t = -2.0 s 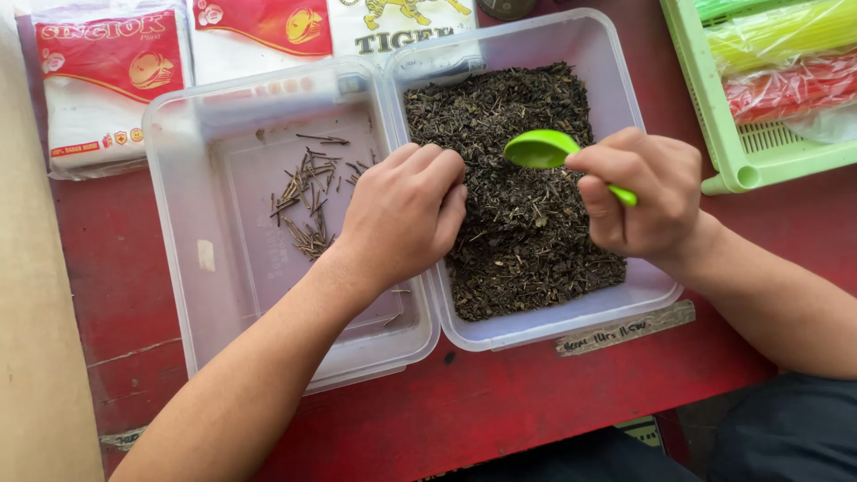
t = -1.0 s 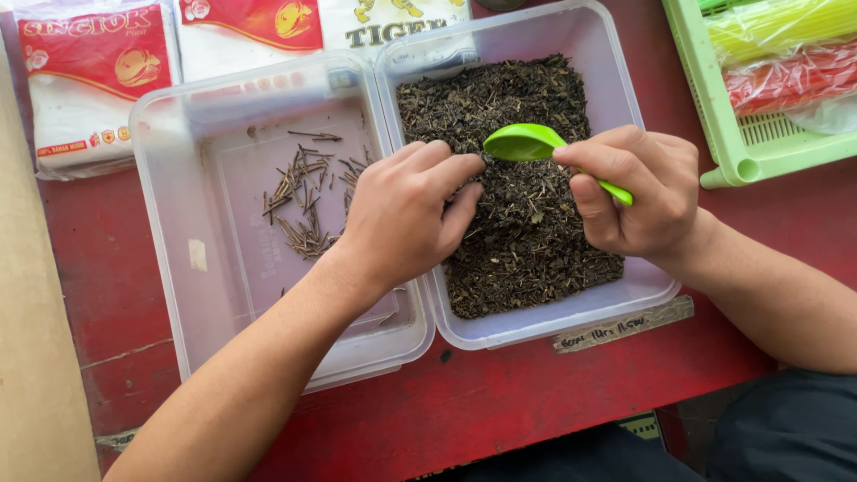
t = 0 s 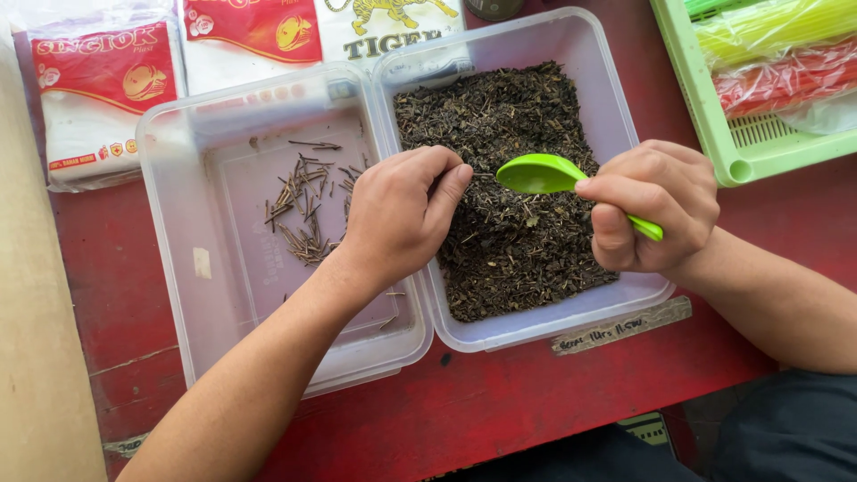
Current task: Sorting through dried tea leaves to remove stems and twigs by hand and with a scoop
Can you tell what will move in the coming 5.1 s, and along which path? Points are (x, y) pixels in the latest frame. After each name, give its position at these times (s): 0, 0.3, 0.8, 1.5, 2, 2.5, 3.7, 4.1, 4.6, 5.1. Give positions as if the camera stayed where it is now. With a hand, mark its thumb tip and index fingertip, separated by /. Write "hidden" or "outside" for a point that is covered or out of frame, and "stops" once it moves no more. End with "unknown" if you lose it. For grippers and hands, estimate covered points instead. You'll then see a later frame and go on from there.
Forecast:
green plastic spoon: (565, 179) (566, 164) (558, 171) (553, 166) (556, 157) (550, 162) (543, 185) (551, 154) (554, 141) (549, 147)
small pile of brown tea stems: (307, 206) (307, 206) (320, 207) (335, 209) (339, 214) (324, 198) (291, 194) stops
left hand: (466, 171)/(454, 184) (462, 170)/(455, 186) (365, 154)/(346, 199) (373, 213)/(360, 216) (310, 191)/(299, 188) (394, 240)/(348, 169) (435, 182)/(442, 184) (433, 179)/(441, 171) (430, 187)/(430, 190) (423, 187)/(430, 186)
right hand: (604, 211)/(585, 183) (606, 202)/(585, 173) (590, 196)/(573, 173) (578, 184)/(563, 165) (573, 156)/(564, 150) (564, 162)/(559, 159) (562, 217)/(541, 195) (574, 182)/(557, 159) (569, 153)/(560, 143) (584, 144)/(566, 136)

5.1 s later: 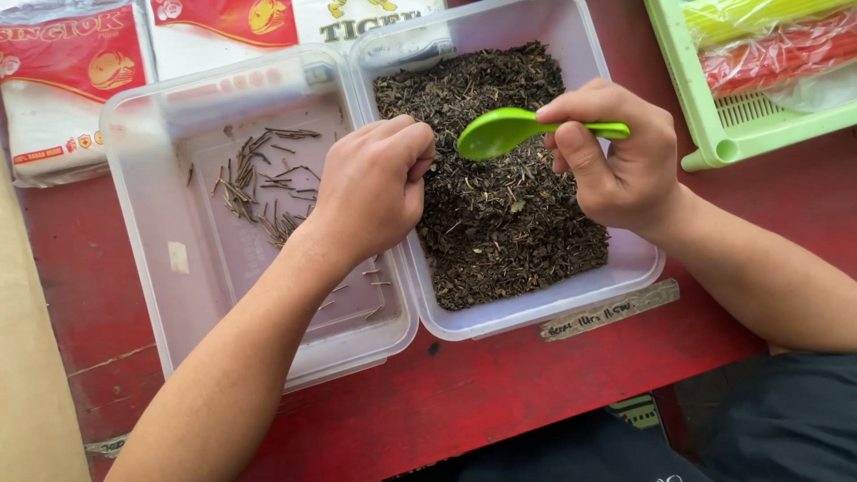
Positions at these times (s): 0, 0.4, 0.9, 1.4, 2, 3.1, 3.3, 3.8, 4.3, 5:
green plastic spoon: (528, 129) (559, 139) (547, 99) (542, 131) (568, 75) (522, 43) (488, 40) (485, 68) (512, 88) (537, 124)
left hand: (403, 174)/(409, 173) (405, 176)/(410, 176) (404, 178)/(410, 174) (404, 179)/(408, 177) (405, 177)/(404, 176) (420, 185)/(407, 179) (420, 183)/(410, 176) (421, 182)/(409, 176) (430, 148)/(402, 168) (446, 170)/(436, 155)
right hand: (563, 124)/(545, 117) (581, 121)/(578, 108) (577, 96)/(562, 91) (543, 122)/(550, 128) (590, 64)/(585, 69) (539, 27)/(534, 30) (499, 33)/(500, 34) (485, 63)/(476, 66) (516, 66)/(506, 83) (557, 101)/(543, 112)

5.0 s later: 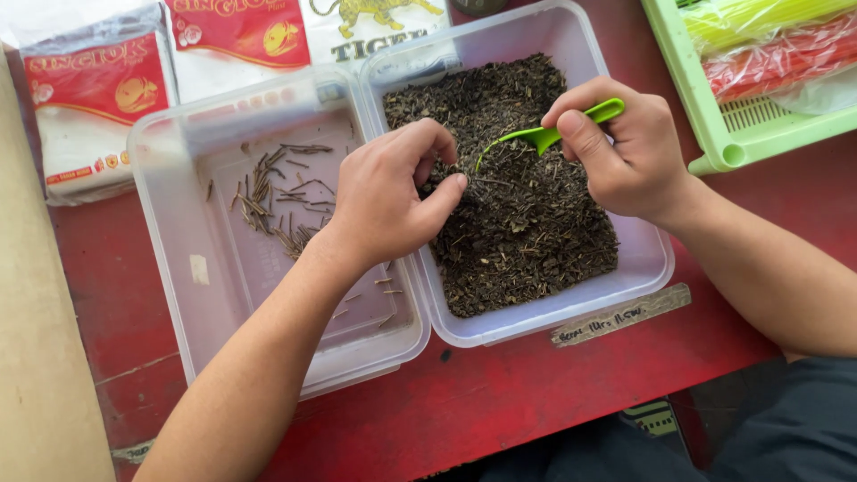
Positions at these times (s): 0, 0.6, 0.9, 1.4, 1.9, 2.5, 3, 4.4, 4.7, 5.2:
left hand: (456, 182)/(446, 168) (475, 184)/(467, 177) (471, 183)/(463, 183) (472, 199)/(479, 191) (476, 199)/(478, 190) (476, 175)/(476, 175) (476, 180)/(468, 179) (471, 198)/(467, 195) (472, 191)/(468, 192) (472, 191)/(466, 194)
right hand: (563, 112)/(549, 123) (558, 134)/(544, 138) (559, 130)/(544, 138) (547, 135)/(535, 138) (557, 138)/(542, 136) (571, 140)/(554, 134) (572, 143)/(554, 133) (573, 150)/(560, 138) stops

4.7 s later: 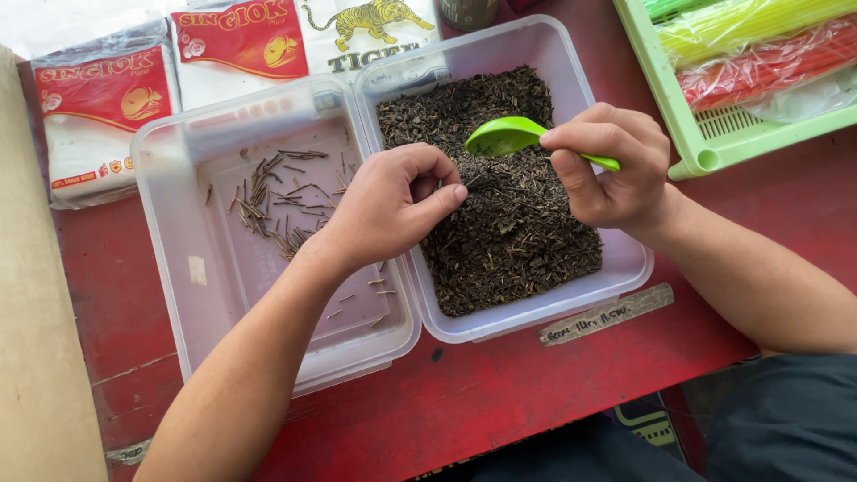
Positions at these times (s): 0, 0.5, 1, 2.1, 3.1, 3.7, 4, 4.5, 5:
green plastic spoon: (532, 137) (531, 137) (533, 137) (535, 138) (530, 159) (559, 162) (560, 173) (564, 172) (569, 150)
left hand: (460, 192)/(457, 194) (461, 192)/(456, 196) (455, 186)/(457, 190) (455, 189)/(456, 188) (309, 233)/(286, 255) (460, 200)/(428, 212) (465, 180)/(426, 208) (463, 181)/(429, 208) (482, 192)/(438, 212)
right hand: (555, 149)/(543, 138) (556, 150)/(545, 139) (560, 147)/(549, 137) (561, 149)/(553, 138) (559, 179)/(549, 160) (577, 189)/(570, 169) (573, 166)/(577, 162) (583, 133)/(581, 151) (598, 92)/(586, 109)

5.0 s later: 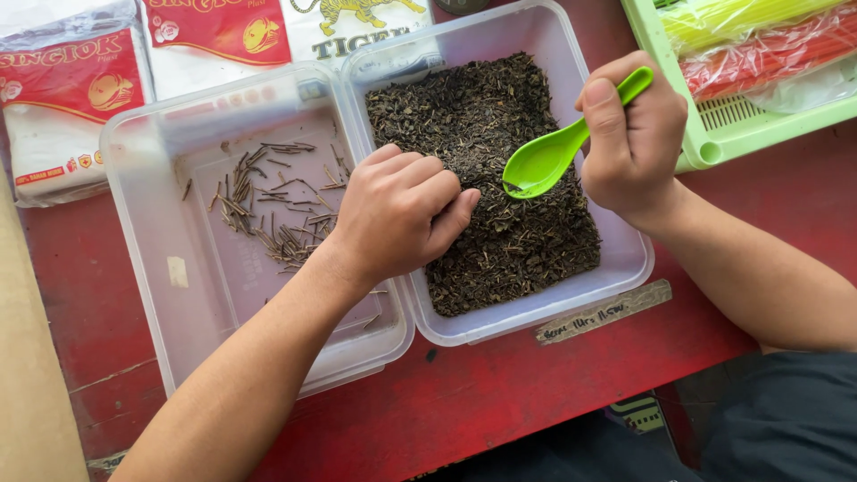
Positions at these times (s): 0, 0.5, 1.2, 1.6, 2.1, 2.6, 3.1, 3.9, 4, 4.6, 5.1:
green plastic spoon: (568, 143) (551, 154) (542, 149) (546, 144) (538, 148) (556, 148) (548, 148) (554, 148) (555, 148) (548, 147) (509, 167)
left hand: (477, 189)/(431, 210) (485, 196)/(442, 210) (487, 194)/(449, 206) (482, 188)/(450, 204) (469, 182)/(458, 183) (475, 186)/(447, 200) (456, 173)/(445, 174) (282, 226)/(278, 221) (283, 224)/(288, 206) (468, 156)/(444, 169) (451, 144)/(428, 161)
right hand: (600, 82)/(586, 100) (582, 101)/(571, 118) (572, 98)/(562, 115) (585, 99)/(570, 111) (568, 131)/(560, 129) (577, 138)/(579, 138) (571, 168)/(566, 150) (571, 190)/(560, 156) (574, 191)/(562, 153) (571, 184)/(548, 148) (530, 191)/(512, 169)

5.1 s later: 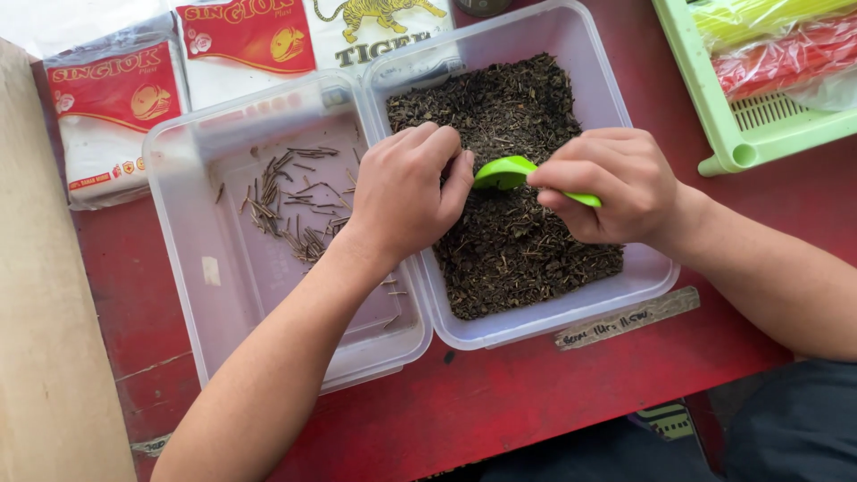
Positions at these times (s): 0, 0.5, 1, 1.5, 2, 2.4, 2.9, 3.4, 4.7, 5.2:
green plastic spoon: (526, 175) (541, 158) (593, 158) (570, 153) (572, 147) (562, 155) (593, 189) (590, 185) (573, 181) (580, 174)
left hand: (469, 151)/(446, 167) (467, 148)/(444, 167) (469, 153)/(442, 172) (469, 159)/(443, 174) (474, 158)/(445, 173) (474, 153)/(445, 171) (474, 150)/(444, 174) (485, 164)/(458, 182) (505, 200)/(491, 211) (506, 181)/(504, 182)
right hand: (547, 200)/(529, 177) (559, 167)/(536, 155) (598, 122)/(603, 136) (585, 160)/(581, 145) (576, 154)/(574, 138) (578, 193)/(553, 167) (615, 195)/(596, 186) (619, 164)/(598, 173) (595, 149)/(584, 166) (607, 167)/(590, 166)

